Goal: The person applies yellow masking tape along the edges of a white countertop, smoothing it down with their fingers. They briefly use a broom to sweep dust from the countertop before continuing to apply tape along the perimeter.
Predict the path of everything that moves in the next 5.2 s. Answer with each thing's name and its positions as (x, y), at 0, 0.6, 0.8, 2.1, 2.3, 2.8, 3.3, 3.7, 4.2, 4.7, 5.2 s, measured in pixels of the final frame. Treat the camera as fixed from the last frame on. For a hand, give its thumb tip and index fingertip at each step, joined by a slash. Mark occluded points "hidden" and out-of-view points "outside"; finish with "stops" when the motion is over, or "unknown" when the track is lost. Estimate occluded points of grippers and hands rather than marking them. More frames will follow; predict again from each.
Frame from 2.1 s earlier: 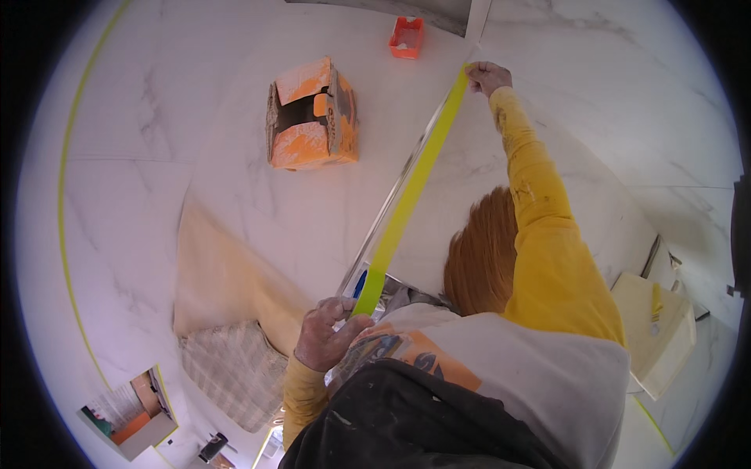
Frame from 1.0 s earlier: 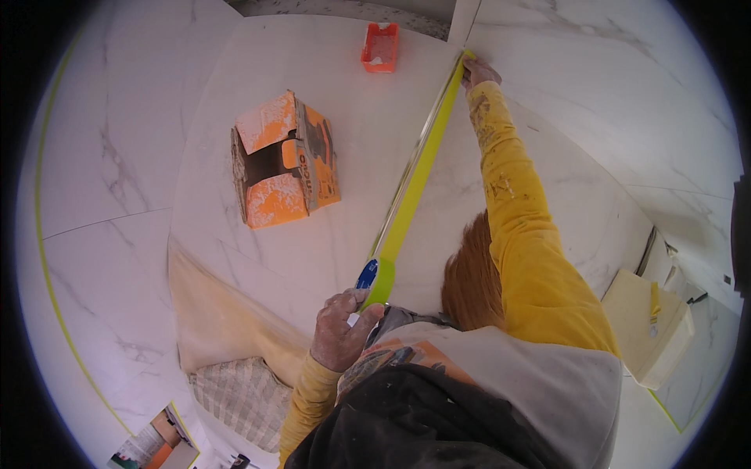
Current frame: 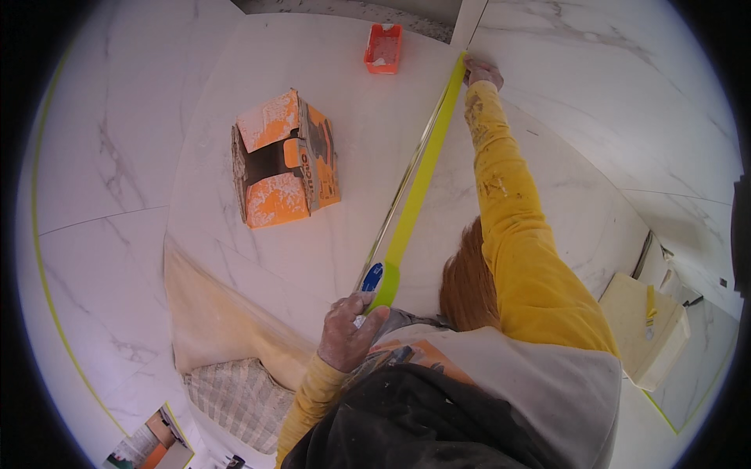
yellow masking tape roll: (379, 285) (378, 281) (382, 283) (336, 380) (331, 365) (333, 355) (334, 353) (334, 354) (333, 355) (335, 373) hidden
left hand: (383, 313)/(379, 301) (384, 307)/(379, 298) (387, 307)/(381, 300) (342, 383)/(336, 374) (332, 367)/(330, 366) (331, 352)/(333, 365) (334, 351)/(330, 361) (335, 360)/(326, 372) (329, 352)/(328, 364) (331, 351)/(324, 360) (354, 326)/(346, 329)
right hand: (462, 59)/(477, 63) (461, 54)/(477, 66) (458, 58)/(478, 66) (447, 54)/(454, 61) (441, 55)/(449, 61) (437, 58)/(445, 64) (437, 56)/(443, 62) (456, 45)/(459, 53) (418, 172)/(406, 139) (363, 353)/(343, 338) (332, 318)/(338, 301)

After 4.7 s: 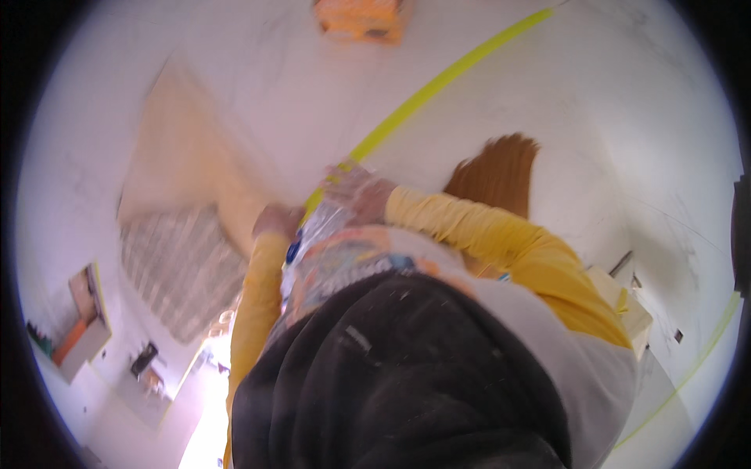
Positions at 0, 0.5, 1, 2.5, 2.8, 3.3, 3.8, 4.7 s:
yellow masking tape roll: (296, 240) hidden hidden hidden (297, 225) (289, 189) (286, 184) (295, 150)
left hand: (303, 210)/(287, 222) (342, 188)/(329, 192) (329, 148)/(322, 150) (338, 191)/(323, 180) (317, 220)/(290, 188) (289, 181)/(277, 175) (291, 184)/(283, 185) (313, 337)/(313, 334)
right hand: (341, 220)/(326, 196) (319, 173)/(332, 160) (331, 168)/(329, 147) (337, 163)/(340, 152) (323, 175)/(323, 157) (328, 153)/(327, 134) (333, 154)/(323, 139) (345, 111)/(338, 104)

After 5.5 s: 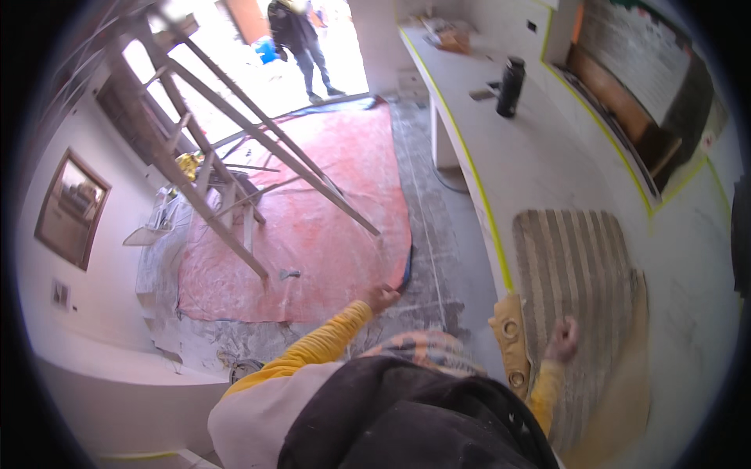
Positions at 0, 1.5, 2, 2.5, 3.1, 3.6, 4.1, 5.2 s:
yellow masking tape roll: hidden outside outside outside outside outside outside (510, 466)
wide scraper with wooden grip: (483, 91) (449, 99) (511, 408) outside outside outside outside outside
left hand: (397, 299)/(391, 296) (464, 108)/(464, 104) (508, 392)/(515, 395) outside outside outside outside (504, 464)/(507, 450)
right hand: (560, 323)/(566, 322) (504, 281)/(509, 284) (486, 425)/(485, 411) outside outside outside outside outside

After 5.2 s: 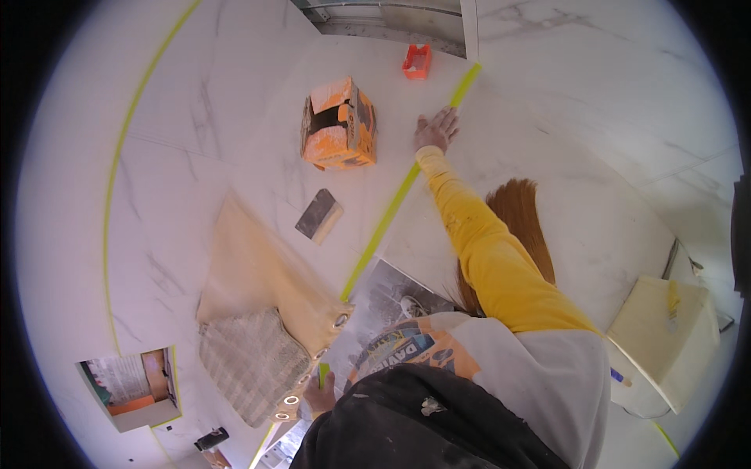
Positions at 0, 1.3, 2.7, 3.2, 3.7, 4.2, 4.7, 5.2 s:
yellow masking tape roll: (323, 375) (369, 436) (344, 385) (390, 396) (376, 374) (365, 352) (405, 354) (429, 379)
soft grass broom: (522, 229) (522, 229) (494, 282) (540, 328) (417, 337) (505, 404) (489, 393) (564, 439)
left hand: (331, 373)/(322, 381) (373, 429)/(374, 438) (351, 386)/(345, 389) (398, 398)/(386, 394) (379, 376)/(371, 372) (370, 354)/(358, 347) (409, 356)/(399, 344) (435, 371)/(419, 371)
right hand: (420, 116)/(449, 108) (362, 278)/(358, 273) (501, 356)/(516, 335) (535, 401)/(544, 385) (445, 394)/(445, 376) (468, 456)/(497, 448) (479, 451)/(503, 445) outside

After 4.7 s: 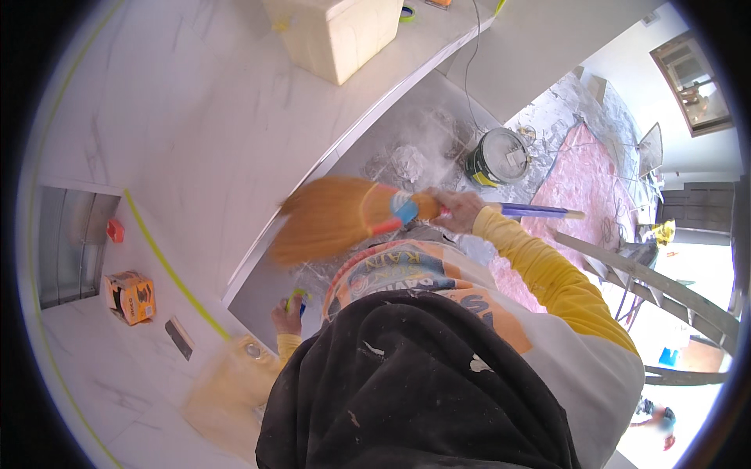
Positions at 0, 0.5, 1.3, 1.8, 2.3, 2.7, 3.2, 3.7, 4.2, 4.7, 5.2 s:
yellow masking tape roll: (297, 301) (343, 283) (416, 113) hidden hidden hidden hidden hidden hidden (426, 112) (360, 248)
soft grass broom: (364, 213) (461, 100) (560, 43) (534, 5) (527, 30) (529, 32) (539, 18) (516, 24) (539, 39) (523, 36) (527, 28)
left hand: (299, 297)/(293, 306) (337, 274)/(337, 291) (433, 100)/(426, 88) (475, 22)/(477, 15) (459, 19)/(460, 20) (457, 22)/(458, 24) (454, 29)/(457, 29) (450, 29)/(456, 30) (458, 39)/(461, 38) (436, 98)/(430, 92) (365, 239)/(362, 235)
right hand: (433, 220)/(426, 189) (514, 154)/(511, 137) (557, 88)/(560, 90) (547, 50)/(557, 40) (554, 68)/(556, 63) (556, 67)/(555, 68) (555, 51)/(559, 48) (556, 57)/(554, 51) (566, 69)/(566, 72) (567, 71)/(565, 65) (564, 71)/(559, 68)

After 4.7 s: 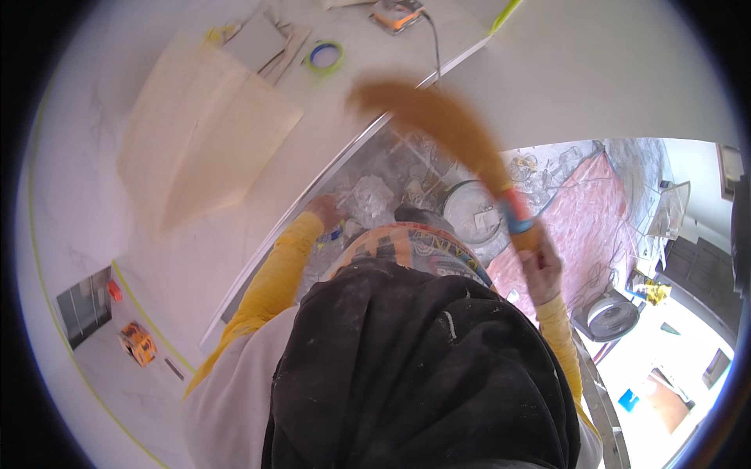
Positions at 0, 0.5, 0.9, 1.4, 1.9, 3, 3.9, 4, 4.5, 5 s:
yellow masking tape roll: (329, 234) (293, 313) (296, 318) (337, 372) (369, 408) hidden hidden hidden (337, 388) (265, 375)
soft grass broom: (475, 152) (478, 154) (349, 233) (292, 315) (344, 266) (292, 327) (174, 375) (194, 366) (212, 351) (148, 326)
left hand: (344, 213)/(345, 194) (297, 306)/(297, 299) (296, 303)/(293, 296) (332, 364)/(328, 358) (366, 404)/(360, 399) (355, 399)/(353, 394) (362, 397)/(363, 395) (350, 394)/(352, 391) (325, 382)/(325, 377) (253, 373)/(252, 369)
right hand: (522, 246)/(538, 215) (500, 268)/(509, 240) (431, 286)/(434, 258) (371, 306)/(358, 277) (414, 298)/(405, 276) (343, 362)/(339, 348) (219, 387)/(219, 375) (227, 371)/(226, 358) (235, 358)/(238, 345) (171, 321)/(153, 304)

